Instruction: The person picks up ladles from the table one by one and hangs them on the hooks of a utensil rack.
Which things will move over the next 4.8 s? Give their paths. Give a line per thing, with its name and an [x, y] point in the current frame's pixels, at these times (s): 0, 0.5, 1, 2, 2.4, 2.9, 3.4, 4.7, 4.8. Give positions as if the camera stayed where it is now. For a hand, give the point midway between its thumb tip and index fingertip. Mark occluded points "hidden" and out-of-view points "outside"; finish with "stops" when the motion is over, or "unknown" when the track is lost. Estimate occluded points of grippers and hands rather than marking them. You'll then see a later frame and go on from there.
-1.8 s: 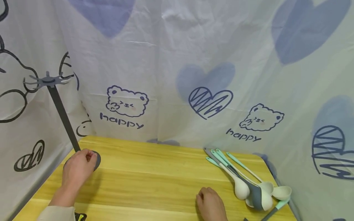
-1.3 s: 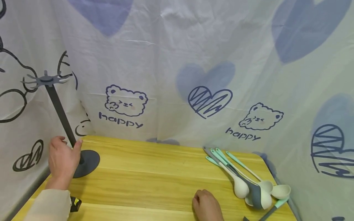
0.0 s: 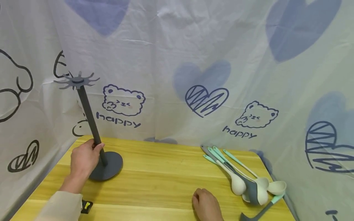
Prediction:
dark grey utensil rack: [92, 124] [121, 128] [138, 133] [157, 136] [165, 140] [168, 141] [172, 143] stops
left hand: [104, 144] [128, 148] [142, 153] [160, 158] [166, 160] [169, 161] [172, 163] stops
right hand: [191, 194] [192, 193] [192, 193] [193, 193] [192, 193] [192, 193] [192, 194] [196, 187] [199, 184]

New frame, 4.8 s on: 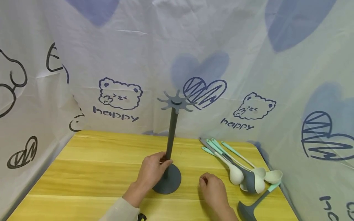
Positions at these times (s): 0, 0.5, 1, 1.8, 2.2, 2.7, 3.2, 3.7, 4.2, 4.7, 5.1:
large dark ladle with mint handle: [263, 197] [263, 197] [263, 197] [263, 197] [260, 198] [260, 198] [262, 196] [261, 187] [232, 162] [200, 156] [188, 157]
right hand: [198, 176] [221, 166] [249, 173] [264, 189] [262, 191] [255, 193] [257, 191] [259, 180] [225, 159] [194, 155] [182, 157]

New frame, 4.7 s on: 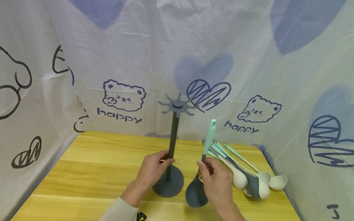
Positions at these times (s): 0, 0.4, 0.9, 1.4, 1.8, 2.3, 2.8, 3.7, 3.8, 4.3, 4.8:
large dark ladle with mint handle: [202, 161] [190, 161] [179, 163] [176, 162] [175, 161] [174, 157] [174, 153] stops
left hand: [173, 154] [173, 154] [173, 154] [172, 154] [172, 154] [172, 154] [173, 146] [172, 145] [172, 145] [172, 145] [174, 147]
right hand: [197, 158] [184, 161] [176, 162] [172, 162] [171, 160] [171, 157] [171, 153] [168, 151] [168, 150] [174, 153] [192, 158]

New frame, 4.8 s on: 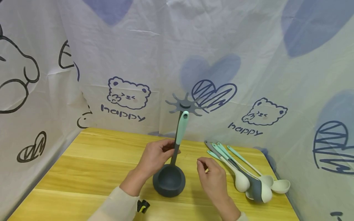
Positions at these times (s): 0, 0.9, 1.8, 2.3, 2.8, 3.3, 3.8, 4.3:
small dark ladle with mint handle: [237, 167] [237, 167] [230, 162] [230, 162] [231, 162] [240, 154] [236, 148] [219, 152]
right hand: [196, 159] [230, 157] [234, 160] [232, 163] [233, 161] [239, 157] [233, 146] [212, 148]

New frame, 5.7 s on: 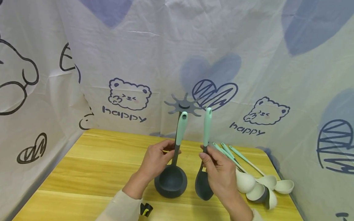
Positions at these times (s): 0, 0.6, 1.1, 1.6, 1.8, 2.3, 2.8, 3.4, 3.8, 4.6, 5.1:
small dark ladle with mint handle: [205, 151] [204, 152] [205, 152] [203, 153] [203, 153] [203, 153] [201, 153] [196, 151] [194, 150] [192, 148] [191, 149]
right hand: [198, 148] [197, 148] [198, 149] [196, 151] [196, 151] [196, 151] [194, 151] [190, 149] [187, 148] [185, 146] [188, 148]

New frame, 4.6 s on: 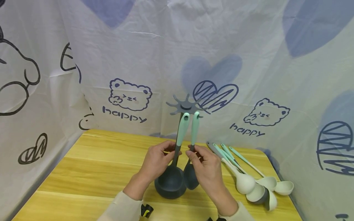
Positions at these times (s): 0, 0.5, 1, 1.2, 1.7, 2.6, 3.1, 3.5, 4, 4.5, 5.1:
right hand: [186, 147] [189, 149] [209, 143] [214, 143] [218, 146] [220, 157] [220, 156] [220, 154] [217, 150] [213, 145] [211, 139]

